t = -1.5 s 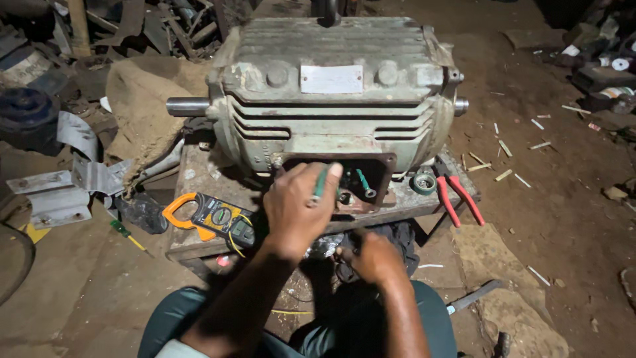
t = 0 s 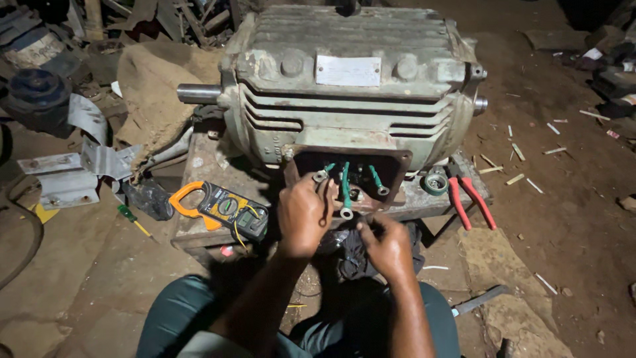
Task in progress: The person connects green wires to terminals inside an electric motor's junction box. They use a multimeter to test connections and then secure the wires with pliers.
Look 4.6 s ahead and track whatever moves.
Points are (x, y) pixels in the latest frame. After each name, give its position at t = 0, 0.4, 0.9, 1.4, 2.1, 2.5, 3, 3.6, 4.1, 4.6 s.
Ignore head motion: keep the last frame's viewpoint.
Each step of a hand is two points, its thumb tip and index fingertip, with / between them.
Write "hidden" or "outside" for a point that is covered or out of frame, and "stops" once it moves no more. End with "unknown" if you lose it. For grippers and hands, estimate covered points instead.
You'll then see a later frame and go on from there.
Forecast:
green tape roll: (435, 182) (435, 182) (435, 182) (435, 182) (435, 182) (439, 185) (489, 188) stops
dark ring spanner: (325, 204) (325, 206) (319, 211) (313, 215) (312, 216) (315, 233) (320, 239) (315, 243) (329, 236) (324, 220)
left hand: (331, 180)/(325, 186) (331, 178)/(319, 184) (328, 185)/(319, 188) (324, 188)/(315, 193) (323, 193)/(313, 192) (329, 194)/(318, 194) (327, 194)/(316, 198) (326, 198)/(316, 202) (332, 194)/(319, 199) (336, 192)/(326, 194)
right hand: (359, 227)/(367, 219) (351, 197)/(354, 188) (343, 189)/(347, 188) (340, 189)/(346, 192) (438, 203)/(466, 186) (434, 196)/(458, 186) (472, 194)/(503, 188) (461, 193)/(470, 186) (437, 196)/(435, 189) (392, 229)/(393, 231)

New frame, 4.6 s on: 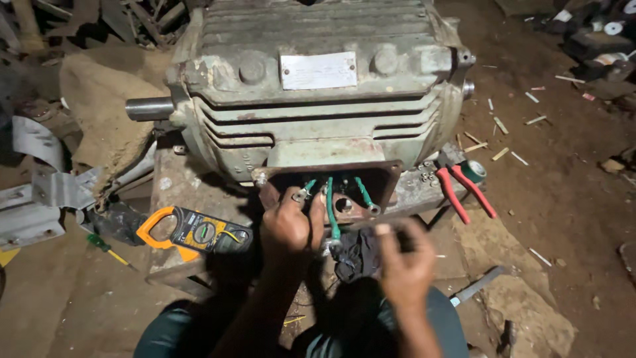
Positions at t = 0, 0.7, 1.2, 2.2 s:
left hand: (319, 199)/(309, 201) (320, 194)/(306, 196) (319, 194)/(304, 195) (324, 195)/(310, 187)
right hand: (383, 228)/(384, 230) (329, 197)/(331, 197) (369, 234)/(379, 226) (367, 268)/(372, 257)

